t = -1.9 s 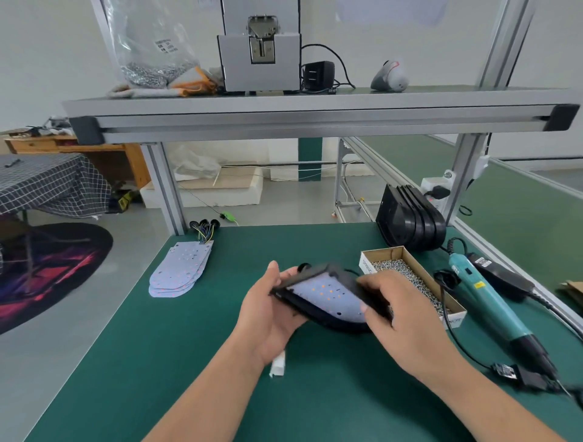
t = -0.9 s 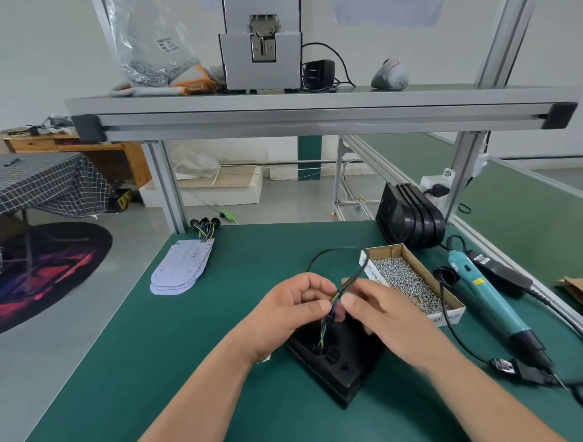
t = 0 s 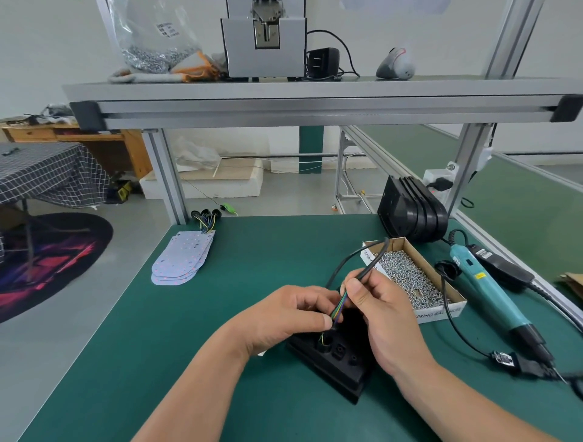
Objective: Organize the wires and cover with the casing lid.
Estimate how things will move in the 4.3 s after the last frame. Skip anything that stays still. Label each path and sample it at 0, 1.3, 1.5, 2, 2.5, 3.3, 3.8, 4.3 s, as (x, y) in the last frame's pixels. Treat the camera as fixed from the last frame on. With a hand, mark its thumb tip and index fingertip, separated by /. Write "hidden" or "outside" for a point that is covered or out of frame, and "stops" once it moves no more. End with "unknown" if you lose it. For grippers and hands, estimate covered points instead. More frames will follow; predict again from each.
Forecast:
left hand: (330, 323)/(341, 321) (327, 323)/(333, 331) (328, 331)/(338, 330) (328, 331)/(340, 324) (299, 319)/(326, 299) (308, 353)/(332, 311) stops
right hand: (348, 281)/(346, 289) (354, 273)/(350, 287) (354, 277)/(351, 289) (351, 275)/(351, 291) (331, 332)/(317, 314) (332, 340)/(317, 333) (330, 341)/(314, 332) (328, 350)/(312, 337)

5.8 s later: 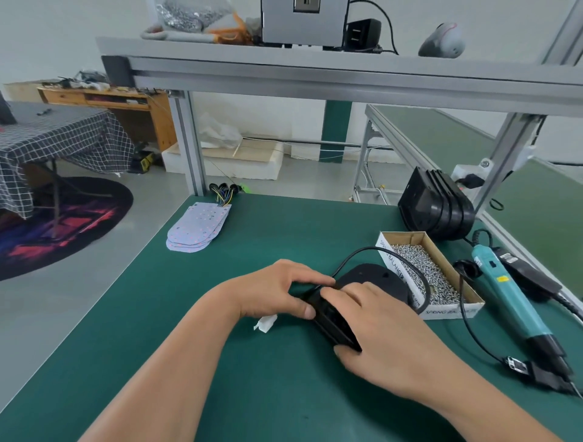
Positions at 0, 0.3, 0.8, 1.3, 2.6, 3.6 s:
black casing with fitted circuit board and cable: (359, 308) (359, 310) (360, 301) (351, 304) (351, 288) (388, 278)
left hand: (309, 312)/(331, 281) (304, 317)/(334, 273) (318, 279)/(327, 270) (329, 324)/(347, 274) (333, 299)/(342, 255) (346, 289)/(354, 282)
right hand: (336, 347)/(321, 299) (350, 313)/(332, 289) (358, 297)/(351, 267) (352, 300)/(349, 291) (365, 312)/(352, 255) (427, 242)/(411, 237)

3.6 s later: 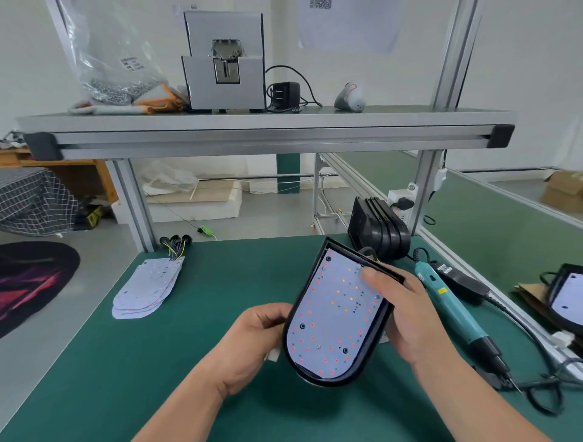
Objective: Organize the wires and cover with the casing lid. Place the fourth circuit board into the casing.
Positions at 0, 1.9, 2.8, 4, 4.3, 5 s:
black casing with fitted circuit board and cable: (337, 313) outside hidden hidden hidden hidden
empty black plastic casing: (361, 227) (361, 227) (362, 229) (307, 288) (289, 325) (293, 331)
left hand: (301, 331)/(309, 321) (288, 318)/(304, 325) (298, 311)/(310, 324) (259, 292)/(269, 306) (178, 276)/(187, 279) (130, 301)/(115, 298)
right hand: (364, 274)/(351, 270) outside (385, 242)/(375, 230) (311, 311)/(315, 305) (293, 382)/(305, 381) (285, 382)/(305, 380)

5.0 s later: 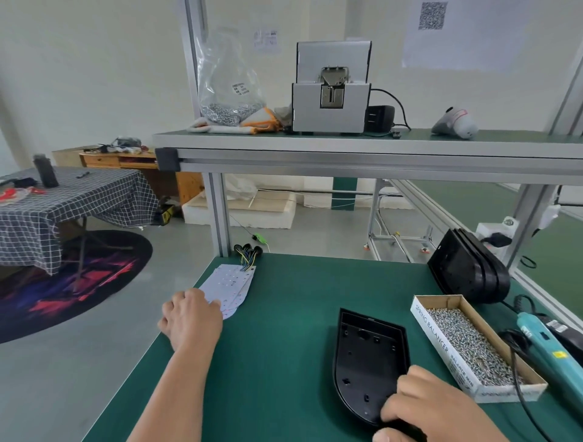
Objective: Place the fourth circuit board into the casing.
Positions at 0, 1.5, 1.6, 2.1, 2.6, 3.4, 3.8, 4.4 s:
empty black plastic casing: (371, 366) (376, 377) stops
white LED circuit board with cable: (224, 288) (297, 310) (300, 311) (307, 315) (277, 292) (313, 309) (326, 314) (333, 309)
left hand: (210, 303)/(197, 297) (270, 321)/(286, 291) (274, 323)/(289, 291) (308, 310)/(317, 305) (276, 289)/(285, 285) (311, 305)/(314, 306) (322, 308)/(327, 304) (330, 303)/(333, 302)
right hand: (371, 425)/(392, 428) (375, 273)/(369, 243) (368, 273)/(358, 260) (330, 309)/(330, 315) (353, 303)/(348, 300) (416, 290)/(415, 288) (410, 316)/(404, 315) (384, 320)/(381, 311)

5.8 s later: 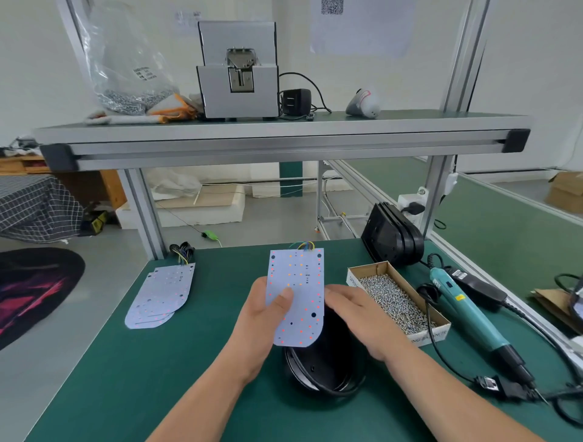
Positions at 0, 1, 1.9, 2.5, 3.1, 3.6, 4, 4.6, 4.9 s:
empty black plastic casing: (323, 348) (304, 352) (321, 339) (336, 333) (334, 337) (305, 307) (299, 288) (300, 319) (314, 315)
white LED circuit board with cable: (296, 296) (313, 296) (333, 281) (346, 273) (340, 278) (332, 284) (326, 286) (324, 294) (331, 290)
left hand: (289, 291)/(288, 287) (263, 324)/(260, 331) (216, 287)/(213, 292) (283, 293)/(273, 301) (295, 311)/(300, 295) (257, 303)/(278, 287) (258, 310)/(281, 277) (262, 312)/(280, 296) (272, 283)/(266, 297)
right hand: (319, 290)/(311, 308) (323, 304)/(318, 297) (345, 283)/(334, 274) (355, 276)/(346, 275) (350, 277)/(340, 273) (344, 283)/(329, 277) (337, 284)/(323, 281) (335, 287)/(317, 282) (340, 286)/(325, 281)

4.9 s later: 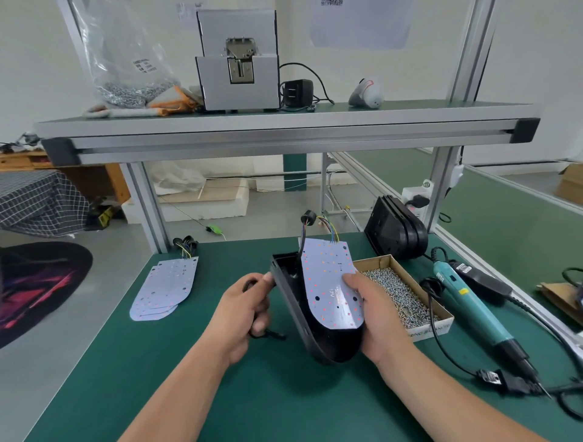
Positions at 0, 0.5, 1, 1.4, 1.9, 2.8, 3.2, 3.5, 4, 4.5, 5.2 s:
empty black plastic casing: (315, 308) (315, 307) (291, 315) (287, 320) (295, 323) (303, 337) (312, 343) (315, 344) (311, 337) (314, 334) (317, 338)
white LED circuit board with cable: (332, 283) (333, 288) (331, 307) (323, 323) (364, 332) (364, 332) (364, 332) (364, 332) hidden hidden hidden
left hand: (273, 276)/(267, 290) (253, 276)/(258, 281) (244, 274)/(239, 273) (253, 278)/(242, 267) (252, 285)/(249, 263) (264, 311)/(257, 285) (273, 319)/(264, 295) (276, 321)/(268, 295) (280, 318)/(281, 293) (278, 317)/(273, 293) (277, 322)/(276, 296)
right hand: (342, 279)/(326, 274) (345, 282)/(337, 282) (342, 297)/(343, 301) (324, 288)/(323, 258) (277, 298)/(280, 281) (274, 302)/(276, 305) (280, 301)/(277, 306) (285, 304)/(280, 305) (284, 301)/(280, 295) (289, 298)/(284, 297) (291, 302)/(286, 305)

